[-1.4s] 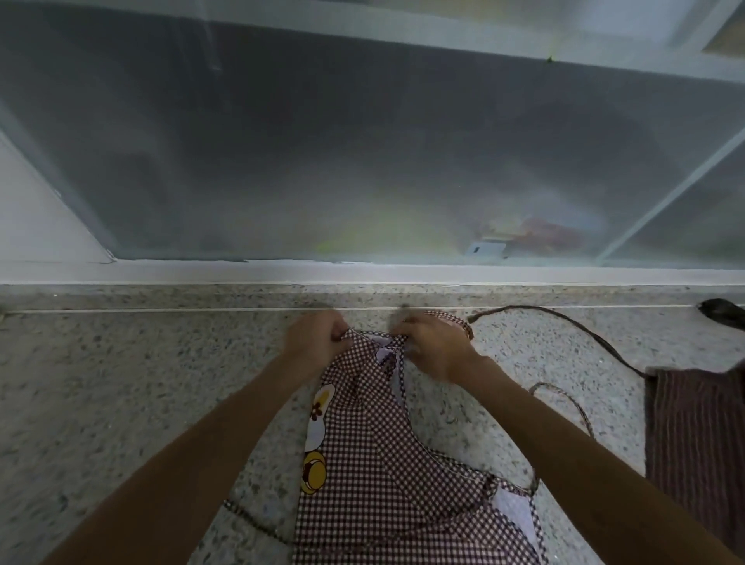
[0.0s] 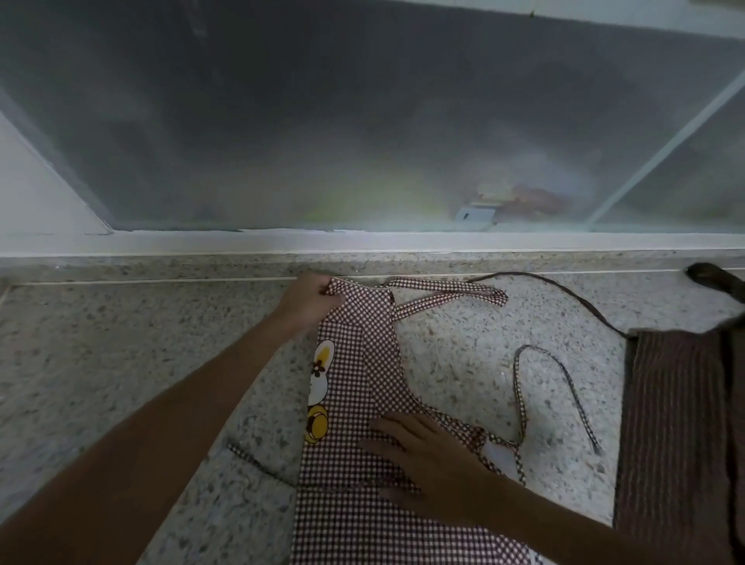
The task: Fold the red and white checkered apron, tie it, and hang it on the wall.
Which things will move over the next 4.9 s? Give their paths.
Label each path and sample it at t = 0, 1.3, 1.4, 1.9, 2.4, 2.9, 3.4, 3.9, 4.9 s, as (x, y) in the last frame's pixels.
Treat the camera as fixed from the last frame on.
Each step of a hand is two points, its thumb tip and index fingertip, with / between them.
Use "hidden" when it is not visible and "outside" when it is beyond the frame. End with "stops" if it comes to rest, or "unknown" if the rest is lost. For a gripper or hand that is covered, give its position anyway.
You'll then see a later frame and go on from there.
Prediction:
red and white checkered apron: (372, 478) (372, 450) (369, 448) (371, 460) (378, 503) outside outside outside (357, 464)
left hand: (344, 296)/(342, 297) (329, 305)/(341, 285) (331, 307)/(343, 289) (296, 354)/(297, 349) (307, 392)/(305, 392) outside/(262, 554) outside/(314, 523) outside/(284, 509) (293, 441)/(292, 449)
right hand: (379, 484)/(362, 443) (410, 317)/(360, 354) (406, 310)/(338, 343) (362, 347)/(362, 362) (378, 416)/(375, 397) (402, 542)/(411, 493) outside outside/(441, 542) (369, 455)/(376, 455)

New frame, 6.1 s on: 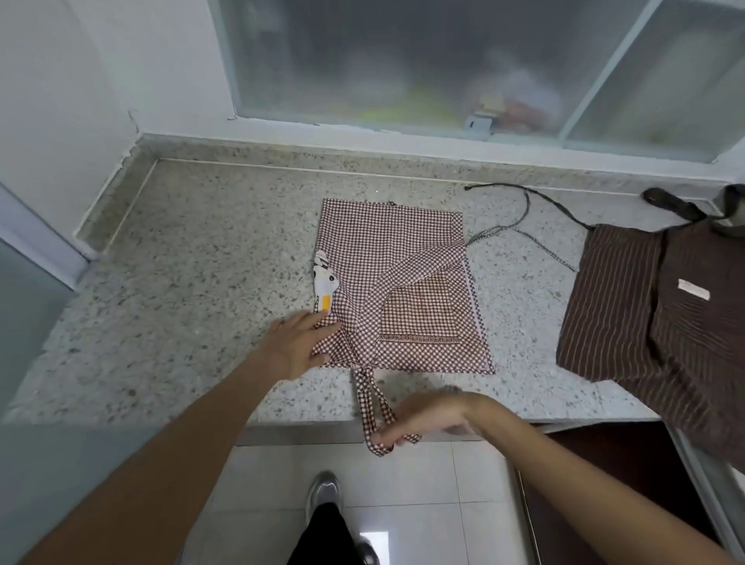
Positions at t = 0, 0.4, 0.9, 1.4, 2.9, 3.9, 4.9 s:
red and white checkered apron: (398, 291) (397, 293) (394, 292) (386, 276) (392, 277) (387, 291) (391, 273)
left hand: (330, 354)/(340, 317) (330, 356)/(341, 320) (336, 246)/(339, 235) (349, 227)/(344, 208) (330, 265)/(337, 262) (347, 279)/(340, 254) (334, 236)/(327, 239)
right hand: (371, 441)/(384, 454) (430, 479)/(426, 477) (428, 269)/(419, 262) (425, 230)/(435, 216) (460, 285)/(450, 274) (416, 282)/(424, 257) (327, 279)/(338, 290)

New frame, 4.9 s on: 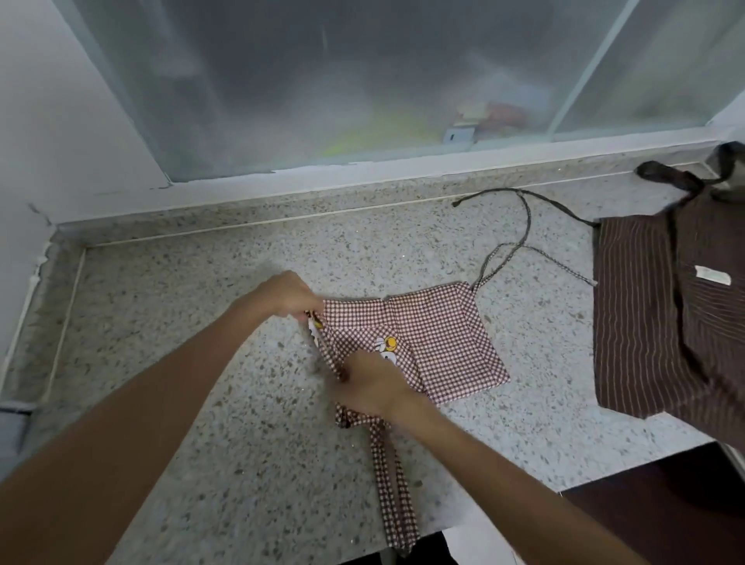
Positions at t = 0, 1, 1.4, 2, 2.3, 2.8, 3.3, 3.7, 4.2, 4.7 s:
red and white checkered apron: (402, 347) (441, 344) (445, 345) (459, 343) (457, 375) (456, 351) (468, 365) (435, 361) (435, 358) (439, 345)
left hand: (324, 311)/(315, 312) (430, 344)/(417, 306) (410, 342)/(389, 295) (415, 319)/(417, 320) (413, 369)/(420, 363) (430, 369)/(428, 341) (443, 370)/(438, 369) (422, 370)/(416, 366) (422, 394)/(420, 359) (424, 376)/(413, 353)
right hand: (331, 381)/(347, 389) (465, 351)/(463, 326) (469, 318)/(454, 270) (487, 311)/(475, 304) (504, 374)/(483, 359) (498, 347)/(480, 341) (497, 370)/(496, 381) (447, 348)/(447, 334) (442, 420)/(440, 378) (462, 358)/(461, 373)

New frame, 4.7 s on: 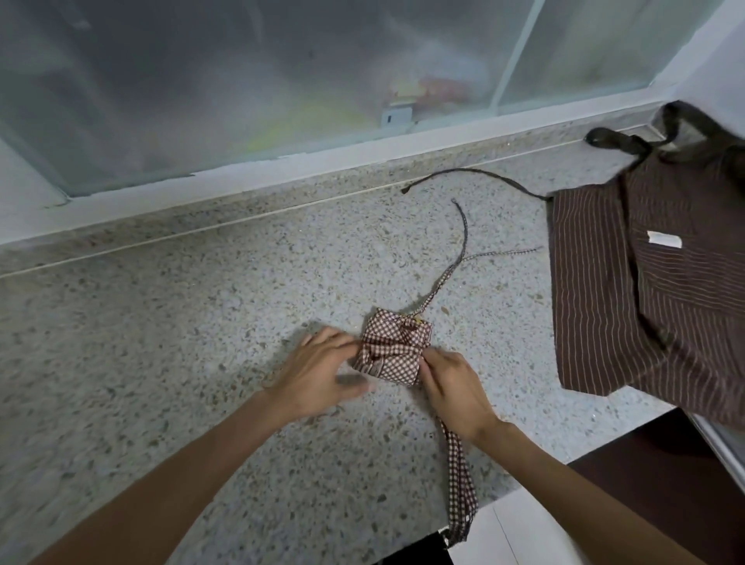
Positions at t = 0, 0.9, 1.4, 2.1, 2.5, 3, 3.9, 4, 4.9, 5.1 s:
red and white checkered apron: (392, 347) (392, 343) (397, 330) (375, 318) (404, 345) (475, 336) (392, 206) (376, 213) (470, 350) (461, 336)
left hand: (377, 385)/(367, 359) (395, 327)/(370, 313) (395, 320)/(399, 298) (364, 304)/(381, 286) (391, 317)/(416, 306) (492, 294)/(521, 271) (368, 191)/(361, 196) (359, 200)/(353, 207) (452, 339)/(478, 330) (427, 317)/(446, 304)
right hand: (417, 359)/(417, 375) (417, 335)/(399, 328) (429, 317)/(421, 315) (490, 270)/(498, 292) (533, 211)/(519, 236) (446, 263)/(442, 281) (356, 257)/(367, 262) (365, 281)/(378, 301) (454, 266)/(446, 272) (441, 256)/(424, 252)

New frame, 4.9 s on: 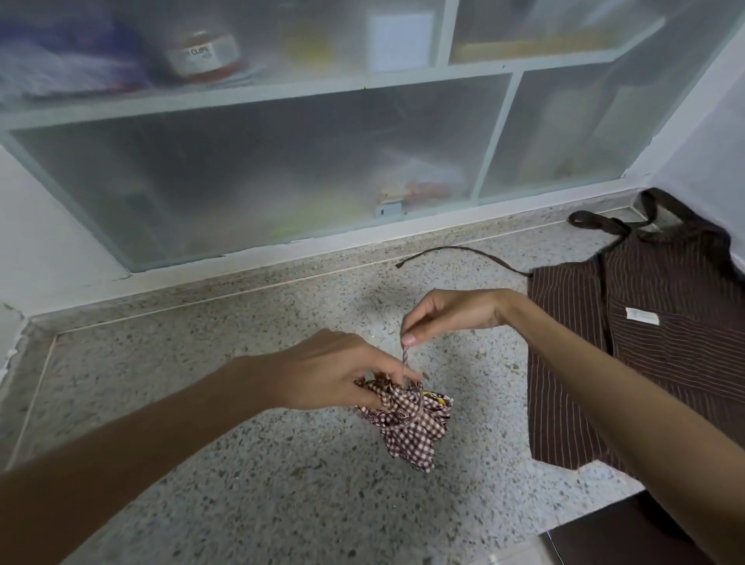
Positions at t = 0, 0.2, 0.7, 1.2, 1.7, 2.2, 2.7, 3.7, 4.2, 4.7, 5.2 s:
red and white checkered apron: (407, 417) (399, 405) (352, 290) (344, 273) (351, 390) (396, 403) (360, 318) (352, 304) (346, 308) (352, 304) (359, 337)
left hand: (389, 408)/(409, 401) (373, 388)/(390, 379) (321, 273)/(318, 277) (306, 264)/(305, 272) (351, 374)/(355, 364) (377, 390)/(395, 375) (350, 306)/(345, 303) (326, 313)/(324, 315) (322, 316)/(320, 320) (327, 311)/(325, 317) (339, 337)/(338, 329)
right hand: (405, 345)/(397, 351) (401, 335)/(390, 330) (342, 380)/(363, 336) (315, 322)/(309, 339) (413, 346)/(411, 368) (390, 348)/(381, 348) (389, 281)/(386, 279) (358, 346)/(364, 327) (344, 334)/(342, 332) (324, 351)/(317, 365) (365, 347)/(371, 376)

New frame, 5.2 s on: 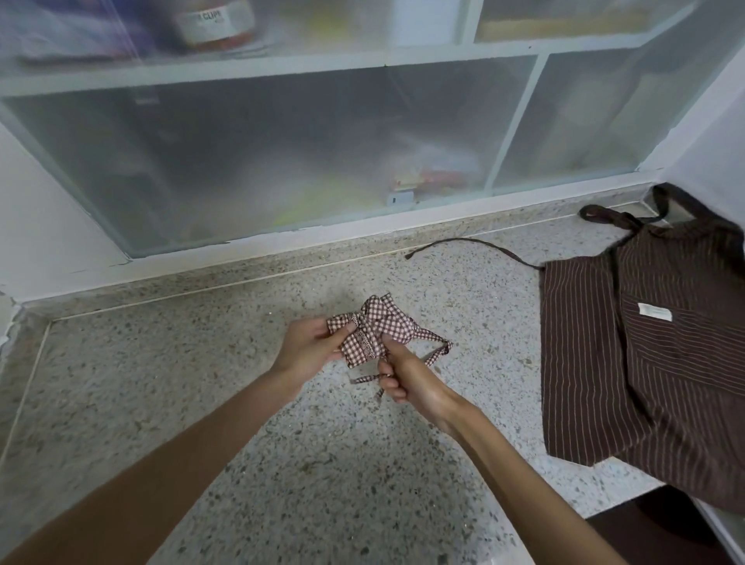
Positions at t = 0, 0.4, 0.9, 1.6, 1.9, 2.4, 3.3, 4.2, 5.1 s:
red and white checkered apron: (375, 328) (353, 383) (354, 380) (352, 380) (353, 377) (351, 379) (342, 380) (347, 381) (350, 386)
left hand: (354, 328)/(352, 320) (336, 399)/(319, 383) (356, 399)/(355, 365) (360, 403)/(353, 370) (360, 400)/(354, 366) (359, 398)/(353, 362) (342, 387)/(324, 386) (339, 372)/(339, 371) (344, 383)/(345, 378)
right hand: (381, 339)/(389, 369) (367, 385)/(370, 392) (381, 372)/(390, 376) (348, 378)/(354, 376) (352, 392)/(353, 380) (360, 378)/(350, 375) (350, 382)/(346, 373) (350, 388)/(346, 377) (353, 376)/(355, 367)

